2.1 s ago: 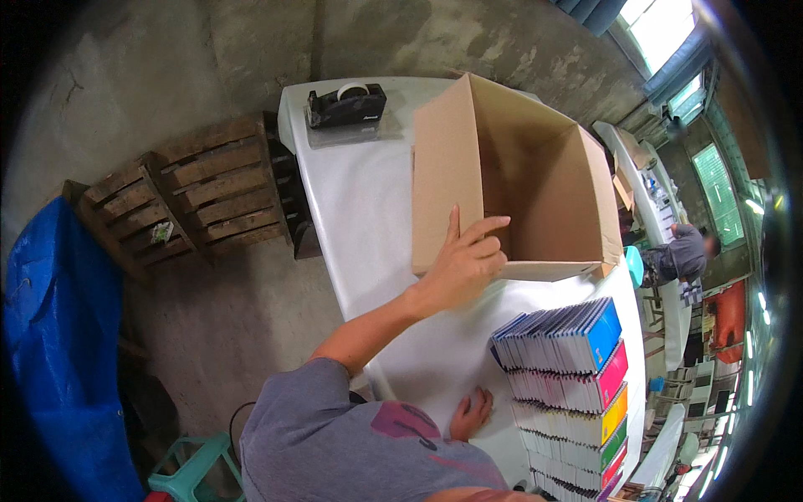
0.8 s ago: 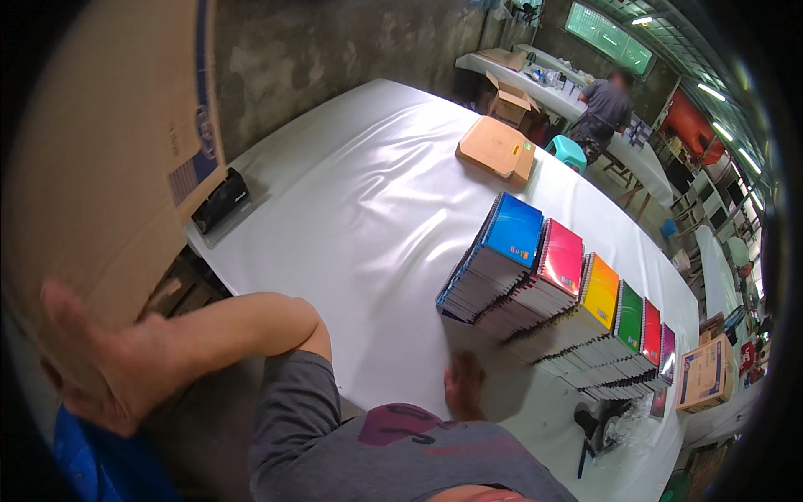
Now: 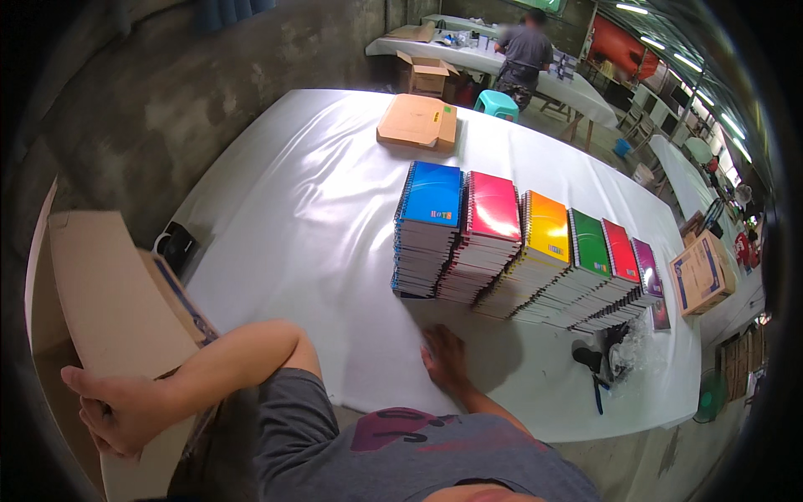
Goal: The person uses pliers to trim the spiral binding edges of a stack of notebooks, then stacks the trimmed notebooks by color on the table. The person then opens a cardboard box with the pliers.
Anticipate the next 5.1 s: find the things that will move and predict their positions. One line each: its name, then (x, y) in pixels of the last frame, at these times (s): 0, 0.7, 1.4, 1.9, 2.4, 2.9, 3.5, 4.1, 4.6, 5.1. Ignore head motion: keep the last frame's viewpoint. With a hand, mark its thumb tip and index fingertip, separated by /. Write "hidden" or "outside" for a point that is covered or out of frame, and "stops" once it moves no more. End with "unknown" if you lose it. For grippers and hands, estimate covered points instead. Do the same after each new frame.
open cardboard box: (113, 333) (239, 157) (260, 181) (250, 176) (253, 178) (258, 178) (262, 176) (262, 179) (267, 173) (263, 181)
left hand: (66, 360)/(88, 386) (227, 155)/(226, 181) (285, 222)/(275, 193) (260, 202)/(261, 207) (240, 195)/(232, 189) (278, 196)/(259, 189) stops

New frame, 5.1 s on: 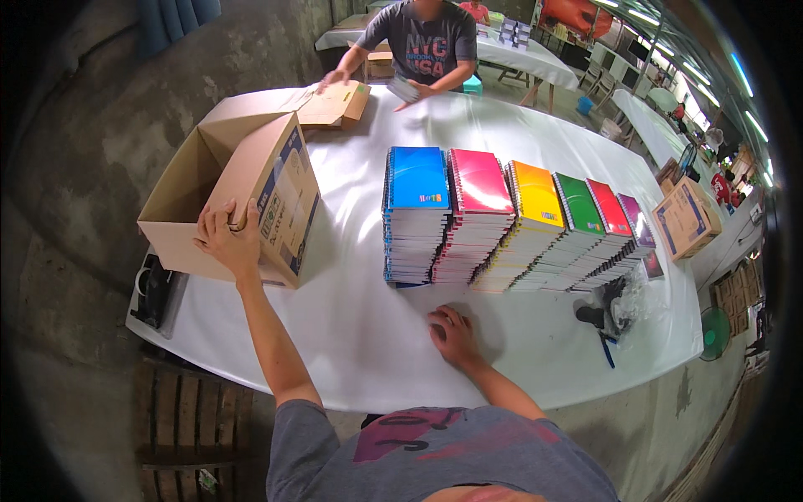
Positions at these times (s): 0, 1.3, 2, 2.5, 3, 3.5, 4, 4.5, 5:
stack of blue notebooks: (417, 211) (417, 211) (417, 211) (413, 210) (415, 205) (416, 197) (411, 185) (414, 183) (414, 191)
stack of pink notebooks: (474, 213) (474, 213) (474, 213) (474, 213) (473, 210) (477, 200) (470, 189) (473, 195) (472, 197)
left hand: (250, 205)/(234, 203) (322, 255)/(300, 217) (404, 306)/(370, 259) (410, 293)/(384, 263) (411, 293)/(384, 260) (410, 296)/(383, 263) (405, 285)/(381, 249) (409, 279)/(385, 255) (405, 273)/(386, 249)
right hand: (432, 331)/(433, 317) (434, 326)/(432, 317) (486, 327)/(519, 303) (440, 315)/(471, 288) (433, 305)/(461, 284) (435, 296)/(451, 280) (455, 275)/(456, 274) (435, 292)/(455, 284) (483, 298)/(492, 293)

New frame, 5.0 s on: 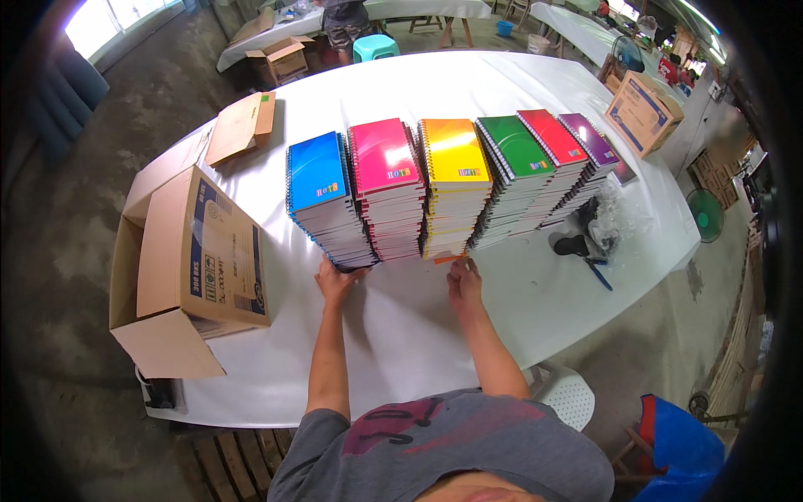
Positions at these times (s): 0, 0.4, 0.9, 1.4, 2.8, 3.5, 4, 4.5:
stack of yellow notebooks: (454, 182) (449, 174) (454, 175) (442, 166) stops
stack of purple notebooks: (585, 159) (585, 159) (585, 159) (585, 159) (583, 153) (549, 108) (513, 78) (491, 68)
left hand: (365, 269)/(339, 251) (366, 272)/(338, 253) (363, 271)/(336, 251) (381, 296)/(332, 282) (487, 264)/(446, 248) (484, 268)/(447, 257) (472, 299)/(456, 288) (468, 300)/(455, 291)
right hand: (450, 265)/(460, 255) (440, 247)/(449, 239) (427, 263)/(464, 233) (481, 289)/(501, 263) (533, 230)/(570, 201) (515, 179)/(548, 160) (488, 145)/(518, 118) (471, 127)/(501, 101)

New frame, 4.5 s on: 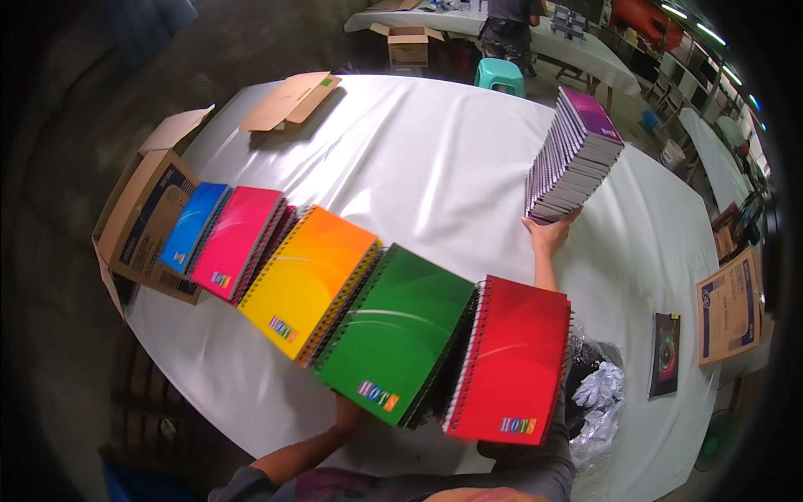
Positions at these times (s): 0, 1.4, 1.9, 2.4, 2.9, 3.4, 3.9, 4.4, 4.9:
stack of blue notebooks: (193, 228) (193, 228) (193, 228) (193, 228) (193, 228) (193, 228) (193, 228) (223, 239) (267, 177)
stack of pink notebooks: (241, 245) (241, 245) (241, 245) (241, 245) (241, 245) (241, 245) (241, 245) (287, 255) (323, 180)
stack of yellow notebooks: (310, 285) (310, 285) (310, 285) (310, 285) (310, 285) (310, 285) (310, 285) (367, 285) (389, 187)
stack of green notebooks: (395, 335) (455, 306) (462, 234) (454, 167) (471, 136) (483, 139) stops
stack of red notebooks: (509, 360) (551, 295) (545, 227) (522, 170) (527, 146) (537, 150) stops
left hand: (377, 402)/(374, 384) (426, 364)/(417, 354) (433, 320)/(416, 284) (432, 263)/(419, 221) (451, 214)/(439, 178) (506, 325)/(503, 297) (281, 351)/(240, 311) (307, 313)/(283, 277) (322, 258)/(293, 232)
right hand: (526, 219)/(582, 206) (482, 348)/(524, 330) (484, 304)/(528, 283) (479, 252)/(519, 234) (492, 219)/(520, 227) (498, 285)/(506, 279) (378, 383)/(426, 353) (372, 343)/(405, 336) (391, 273)/(423, 256)

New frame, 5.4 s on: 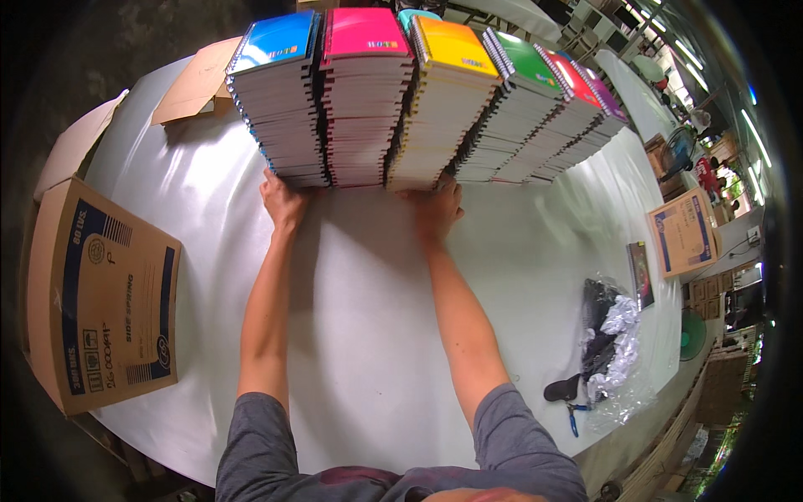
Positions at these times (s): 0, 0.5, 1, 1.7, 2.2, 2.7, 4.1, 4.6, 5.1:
stack of blue notebooks: (281, 94) (314, 107) stops
stack of pink notebooks: (365, 90) (385, 105) stops
clear plastic bag of gloves: (610, 341) (610, 341) (610, 341) (610, 341) (610, 341) (618, 293) stops
blue-handled pliers: (575, 415) (575, 415) (575, 415) (575, 415) (575, 415) (575, 415) (623, 379) (715, 293) (708, 246)
left hand: (317, 187)/(278, 166) (321, 191)/(289, 150) (394, 315)/(372, 276) (486, 418)/(495, 392) (562, 404)/(603, 386) (597, 326)/(606, 316) (633, 358)/(641, 349) (696, 300)/(701, 285) (707, 257)/(700, 240)
right hand: (402, 194)/(443, 175) (426, 193)/(450, 187) (392, 474)/(391, 471) (420, 445)/(422, 435) (549, 460)/(557, 445) (563, 460)/(570, 446) (623, 386)/(623, 379) (717, 287)/(713, 287) (711, 241)/(706, 240)

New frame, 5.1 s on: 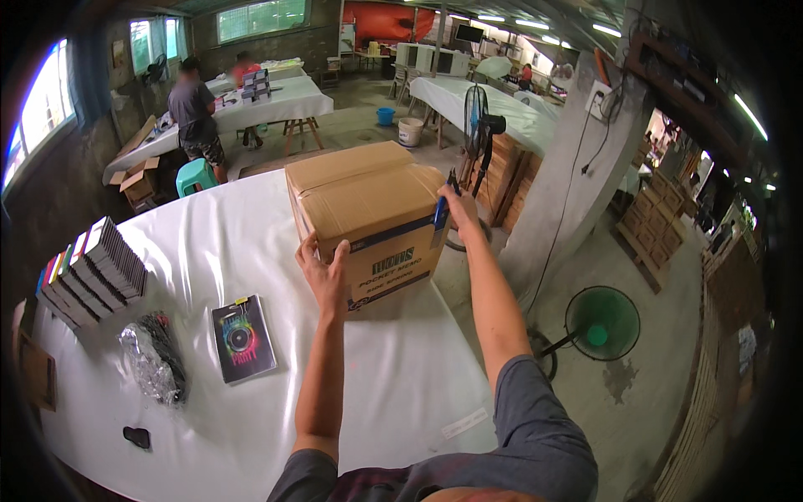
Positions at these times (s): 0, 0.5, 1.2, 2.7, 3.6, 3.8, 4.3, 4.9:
blue-handled pliers: (444, 205) (444, 268) (485, 341) (586, 387) (522, 321) (528, 319) stops
taped cardboard box: (366, 223) (379, 236) (382, 292) (411, 372) (400, 370) (405, 366) stops
left hand: (347, 241)/(315, 230) (299, 211)/(298, 214) (282, 312)/(285, 308) (520, 306)/(526, 289) (488, 298)/(485, 291) (491, 302)/(486, 297) (493, 295)/(484, 297) (489, 340)/(479, 303)
right hand: (443, 192)/(448, 198) (439, 255)/(455, 256) (479, 330)/(494, 332) (601, 380)/(598, 369) (508, 307)/(511, 307) (505, 307)/(510, 309) (506, 305)/(512, 304) (511, 300)/(519, 303)

